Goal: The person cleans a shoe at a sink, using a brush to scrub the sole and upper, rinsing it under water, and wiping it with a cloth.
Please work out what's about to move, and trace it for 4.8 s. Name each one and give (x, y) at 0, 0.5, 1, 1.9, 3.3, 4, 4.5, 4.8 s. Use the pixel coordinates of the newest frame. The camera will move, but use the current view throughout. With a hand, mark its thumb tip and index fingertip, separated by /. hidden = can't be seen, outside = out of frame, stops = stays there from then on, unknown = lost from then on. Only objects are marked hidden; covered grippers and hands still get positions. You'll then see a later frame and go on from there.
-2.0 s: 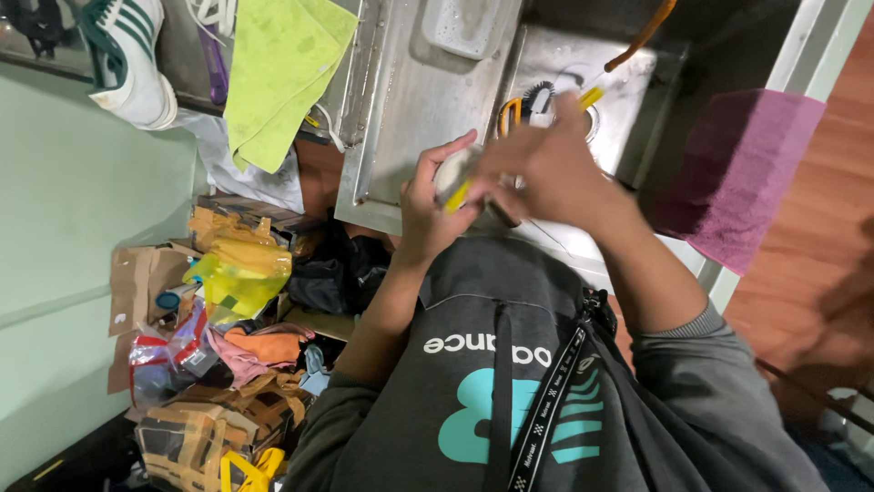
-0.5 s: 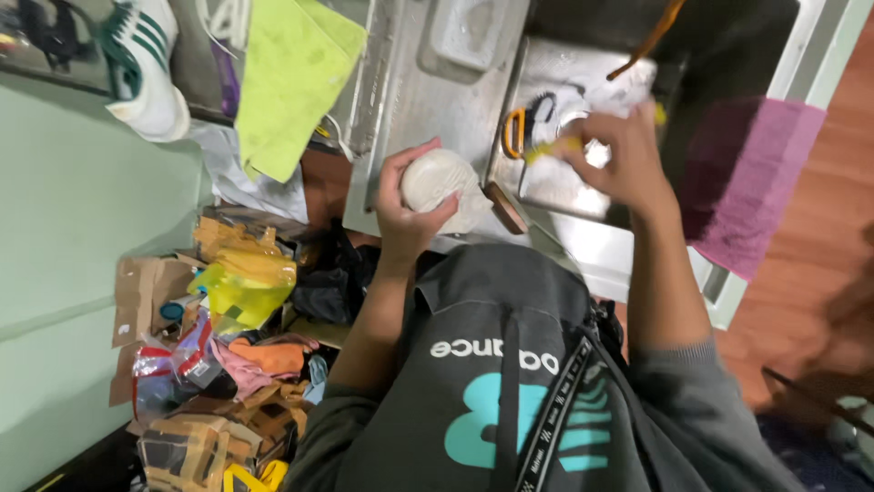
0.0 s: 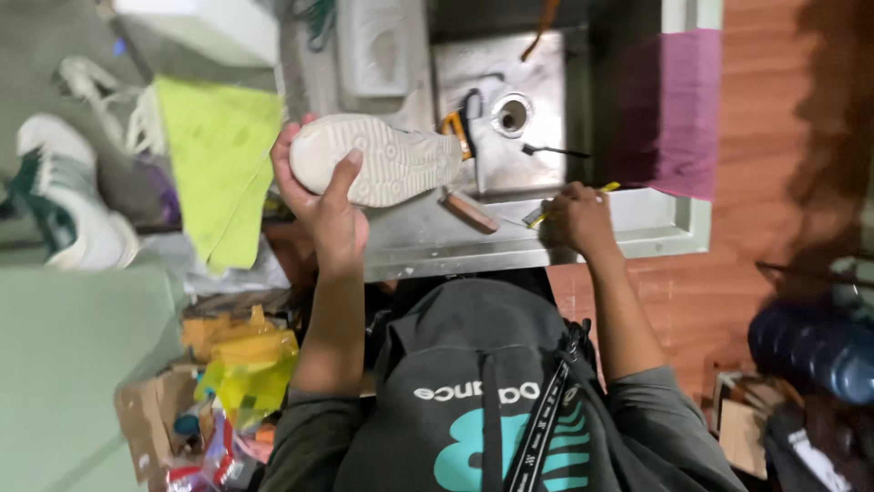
white sneaker with green stripes: (371, 160) (488, 128) (476, 153) (482, 146) (476, 149) (474, 151) (477, 152) (480, 147)
orange faucet hose: (542, 27) (542, 27) (534, 56) (554, 66) (561, 65) (564, 62) (563, 58) (581, 51)
left hand: (362, 154)/(295, 131) (481, 125)/(451, 96) (460, 164)/(436, 147) (466, 149)/(447, 127) (458, 154)/(442, 130) (460, 176)/(445, 130) (471, 170)/(448, 131) (479, 158)/(446, 130)
right hand: (552, 222)/(552, 208) (537, 41)/outside (541, 89)/(539, 83) (537, 95)/(536, 101) (515, 104)/(511, 110) (508, 97)/(502, 105) (503, 94)/(495, 103) (516, 101)/(508, 107)

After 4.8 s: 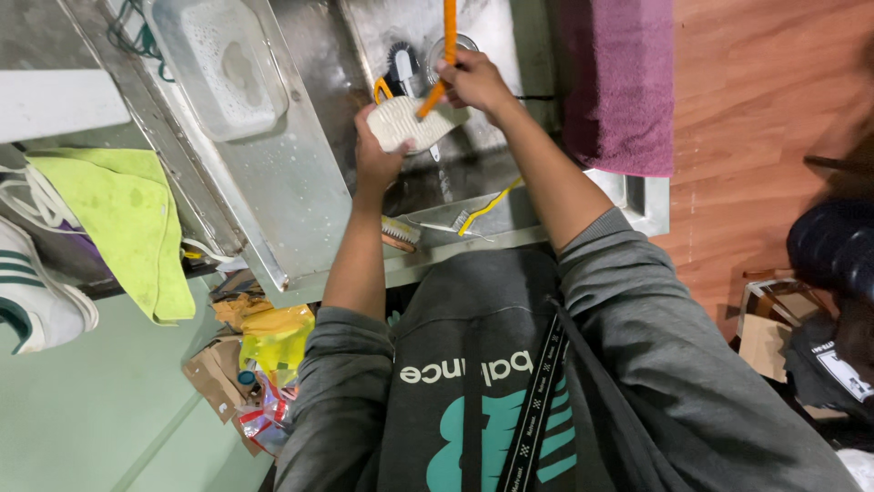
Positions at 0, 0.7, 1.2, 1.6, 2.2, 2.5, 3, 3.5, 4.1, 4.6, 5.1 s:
white sneaker with green stripes: (415, 122) (338, 169) (228, 215) (199, 253) (239, 169) (214, 186) (255, 228) (262, 215) (239, 216) (200, 249) (239, 222)
orange faucet hose: (448, 49) outside outside stops
wooden scrub brush: (400, 234) (400, 234) (400, 234) (400, 234) (400, 234) (400, 234) (400, 234) (400, 234) (379, 221) (415, 189) (375, 209)
left hand: (414, 138)/(373, 108) (258, 226)/(201, 190) (175, 277)/(106, 241) (155, 296)/(87, 258) (212, 271)/(217, 188) (186, 229)/(179, 178) (221, 248)/(242, 221) (252, 240)/(255, 224) (196, 289)/(226, 246) (126, 285)/(177, 242) (150, 273)/(197, 224)
right hand: (438, 64)/(435, 69) (515, 77)/(523, 90) (492, 86)/(564, 66) (367, 153)/(364, 105) (336, 215)/(331, 137) (383, 166)/(355, 106) (482, 122)/(488, 108) (456, 114)/(456, 105) (392, 241)/(372, 205) (407, 177)/(395, 164) (347, 210)/(358, 181)

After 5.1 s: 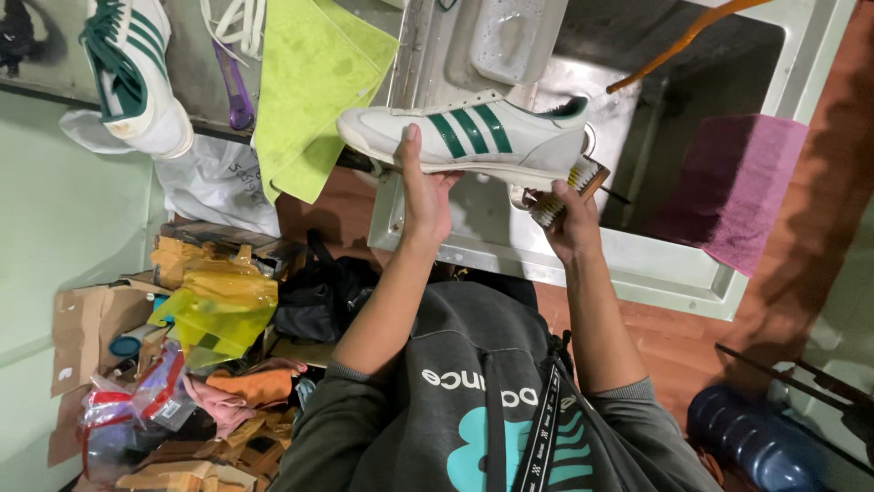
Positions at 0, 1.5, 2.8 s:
white sneaker with green stripes: (464, 138) (519, 117) (500, 123)
wooden scrub brush: (569, 193) (550, 205) (519, 206)
left hand: (407, 124)/(410, 122) (470, 107)/(462, 123) (472, 186)/(468, 156)
right hand: (559, 179)/(564, 165) (501, 199)/(538, 189) (478, 206)/(501, 194)

